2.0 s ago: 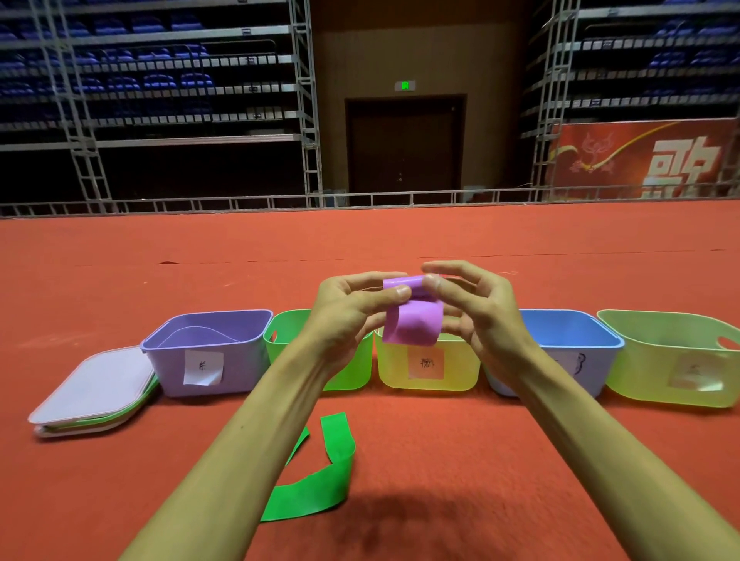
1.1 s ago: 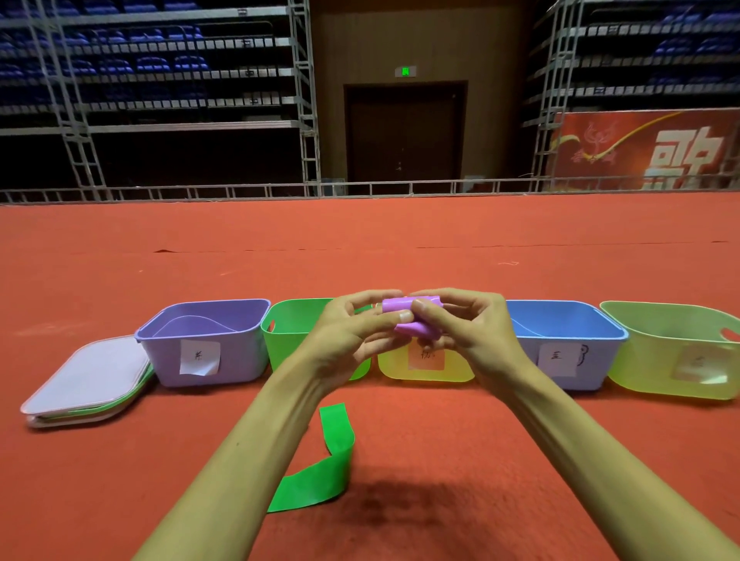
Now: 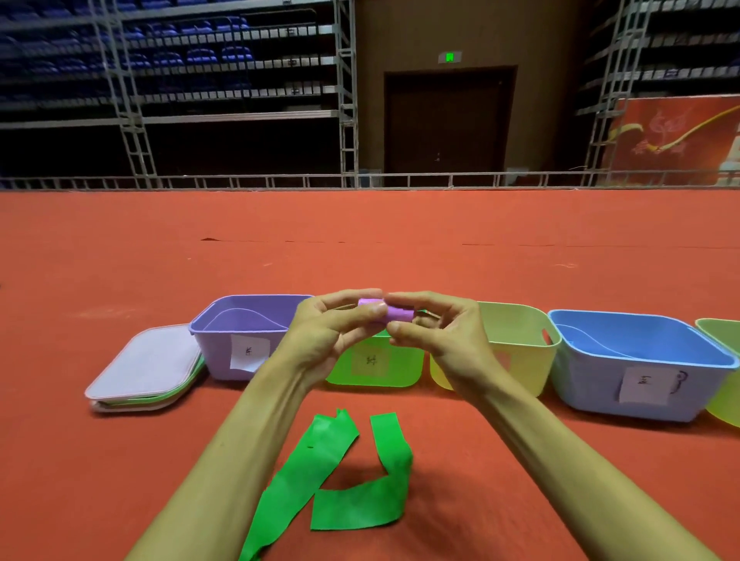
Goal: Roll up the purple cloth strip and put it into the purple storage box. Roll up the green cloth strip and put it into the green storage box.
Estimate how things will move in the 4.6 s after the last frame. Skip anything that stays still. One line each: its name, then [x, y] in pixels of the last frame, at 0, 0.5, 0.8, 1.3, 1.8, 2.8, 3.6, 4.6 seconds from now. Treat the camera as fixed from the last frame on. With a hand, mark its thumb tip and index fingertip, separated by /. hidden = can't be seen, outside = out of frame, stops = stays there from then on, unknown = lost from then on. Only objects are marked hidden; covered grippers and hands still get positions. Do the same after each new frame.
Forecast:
purple cloth strip: [390, 310] [323, 293] [289, 281] [272, 300] [257, 316] hidden hidden hidden
green cloth strip: [387, 492] [387, 492] [387, 492] [387, 492] [387, 492] [424, 500] [588, 409] [604, 388]
left hand: [381, 313]/[383, 298] [321, 305]/[315, 281] [294, 349]/[291, 377] [296, 369]/[282, 392] [293, 368]/[278, 401] [400, 451]/[393, 439] [551, 318]/[559, 322] [564, 268]/[561, 288]
right hand: [388, 333]/[388, 301] [339, 306]/[340, 300] [297, 285]/[304, 285] [263, 329]/[263, 311] [262, 281]/[271, 285] [429, 456]/[437, 456] [579, 339]/[559, 342] [600, 262]/[594, 293]

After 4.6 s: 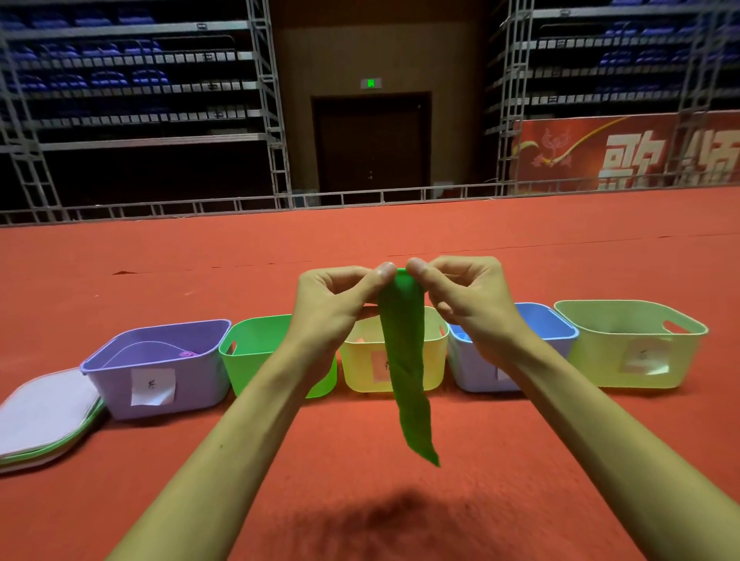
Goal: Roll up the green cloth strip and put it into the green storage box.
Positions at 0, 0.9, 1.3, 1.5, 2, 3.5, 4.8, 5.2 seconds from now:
green cloth strip: [407, 362] [413, 375] [399, 394] [415, 383] [401, 383] [391, 385] [407, 391] [408, 376]
left hand: [389, 270]/[396, 287] [393, 285]/[398, 297] [400, 299]/[401, 293] [398, 297]/[400, 294] [401, 318]/[404, 296] [395, 319]/[395, 303] [399, 326]/[397, 308] [407, 327]/[402, 304]
right hand: [414, 263]/[414, 288] [411, 288]/[407, 285] [414, 292]/[411, 290] [416, 292]/[413, 294] [415, 306]/[411, 291] [416, 304]/[411, 315] [409, 328]/[428, 341] [417, 307]/[419, 326]

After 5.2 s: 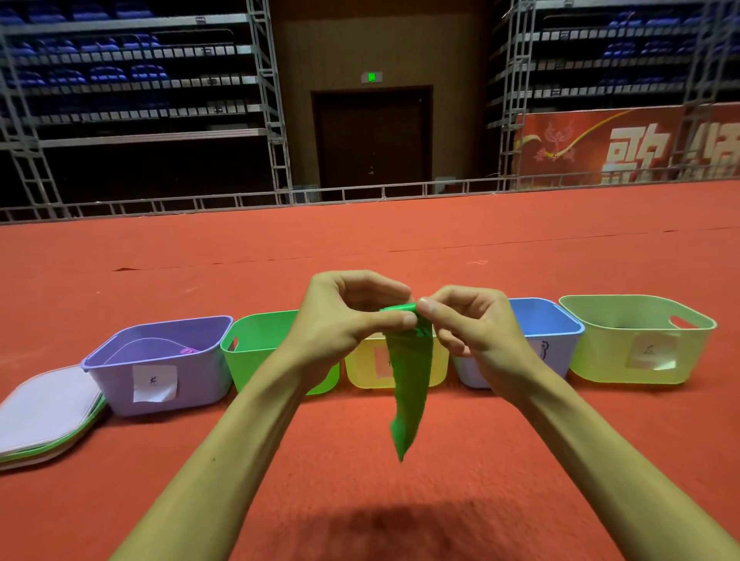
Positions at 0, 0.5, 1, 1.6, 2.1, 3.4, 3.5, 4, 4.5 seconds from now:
green cloth strip: [412, 372] [433, 381] [411, 373] [406, 361] [398, 370] [401, 360] [410, 365] [413, 361] [414, 356]
left hand: [411, 322]/[406, 299] [402, 314]/[406, 309] [403, 324]/[405, 306] [396, 317]/[399, 301] [397, 325]/[386, 301] [401, 326]/[400, 308] [402, 329]/[400, 307] [405, 331]/[405, 311] [400, 324]/[405, 322]
right hand: [422, 302]/[423, 321] [424, 309]/[425, 316] [421, 321]/[422, 308] [423, 312]/[420, 303] [419, 311]/[413, 312] [414, 317]/[405, 318] [411, 311]/[407, 317] [420, 311]/[411, 314] [413, 324]/[412, 311]

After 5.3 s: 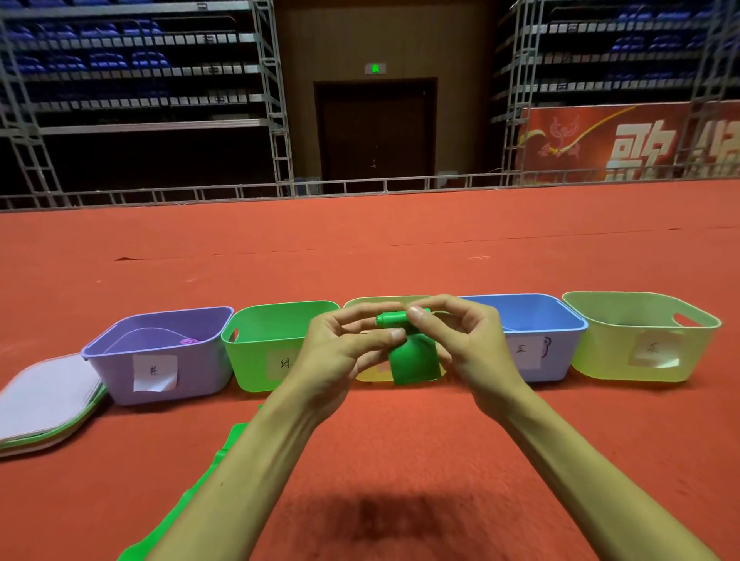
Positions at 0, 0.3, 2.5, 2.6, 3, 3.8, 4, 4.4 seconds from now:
green cloth strip: [412, 346] [408, 345] [296, 336] [296, 336] [296, 336] hidden hidden hidden
green cloth strip: [187, 496] [187, 496] [187, 496] [187, 496] [206, 387] [363, 328] [389, 374] [424, 366]
right hand: [414, 313]/[406, 313] [405, 329]/[401, 317] unknown

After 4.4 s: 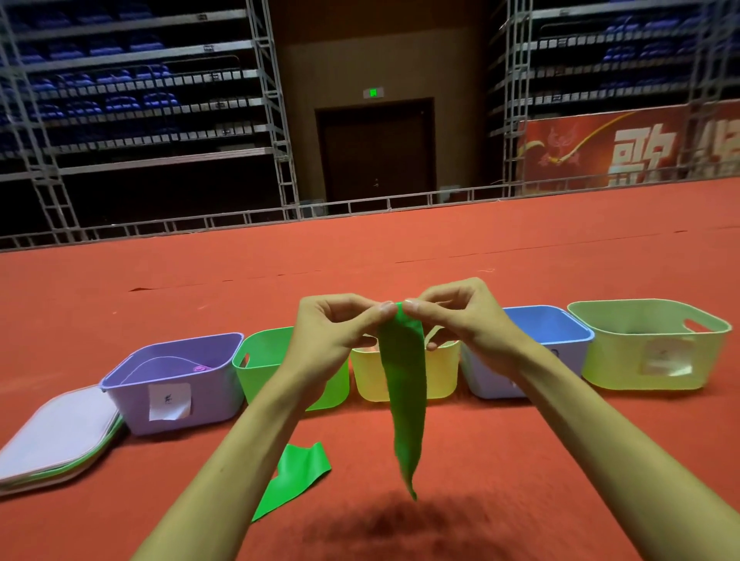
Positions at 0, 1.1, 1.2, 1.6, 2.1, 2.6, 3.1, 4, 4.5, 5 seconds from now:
green cloth strip: [406, 393] [396, 422] [397, 423] [402, 403] [403, 406] [391, 396] [399, 399] [398, 386] [403, 413] [398, 393]
left hand: [391, 309]/[391, 316] [385, 323]/[384, 313] [384, 317]/[384, 318] [390, 315]/[392, 325] [406, 326]/[388, 316] [375, 315]/[379, 303] [379, 311]/[384, 312] [379, 317]/[387, 319] [382, 308]/[390, 316] [392, 322]/[388, 306]
right hand: [404, 307]/[406, 322] [403, 312]/[397, 317] [402, 307]/[399, 321] [400, 306]/[399, 323] [416, 284]/[393, 307] [403, 282]/[395, 311] [396, 302]/[395, 315] [391, 318]/[398, 317] [394, 310]/[399, 315] [391, 310]/[394, 320]

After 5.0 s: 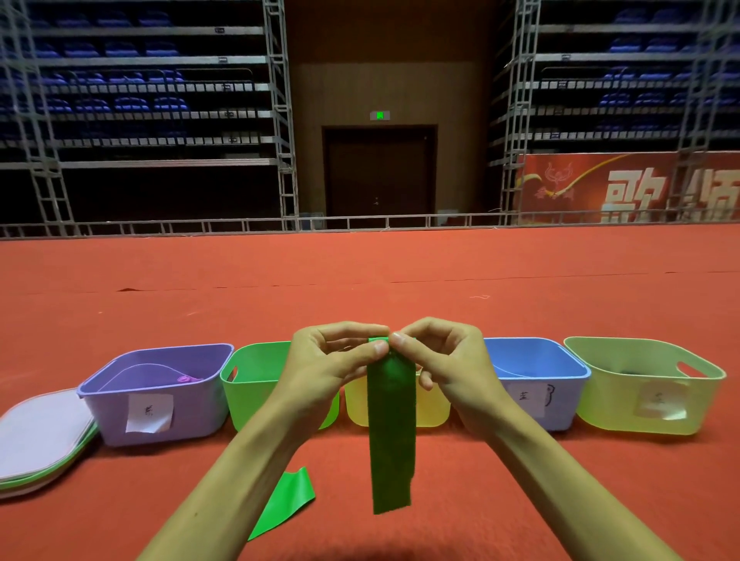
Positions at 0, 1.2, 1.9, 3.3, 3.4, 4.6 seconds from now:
green cloth strip: [392, 422] [388, 412] [394, 396] [394, 403] [399, 406] [386, 371]
left hand: [395, 350]/[391, 333] [393, 352]/[394, 333] [387, 346]/[392, 340] [383, 362]/[384, 340] [384, 352]/[390, 350] [372, 367]/[375, 350]
right hand: [394, 337]/[396, 347] [398, 338]/[402, 347] [398, 348]/[395, 347] [392, 350]/[395, 351] [393, 354]/[394, 352] [382, 354]/[381, 351]

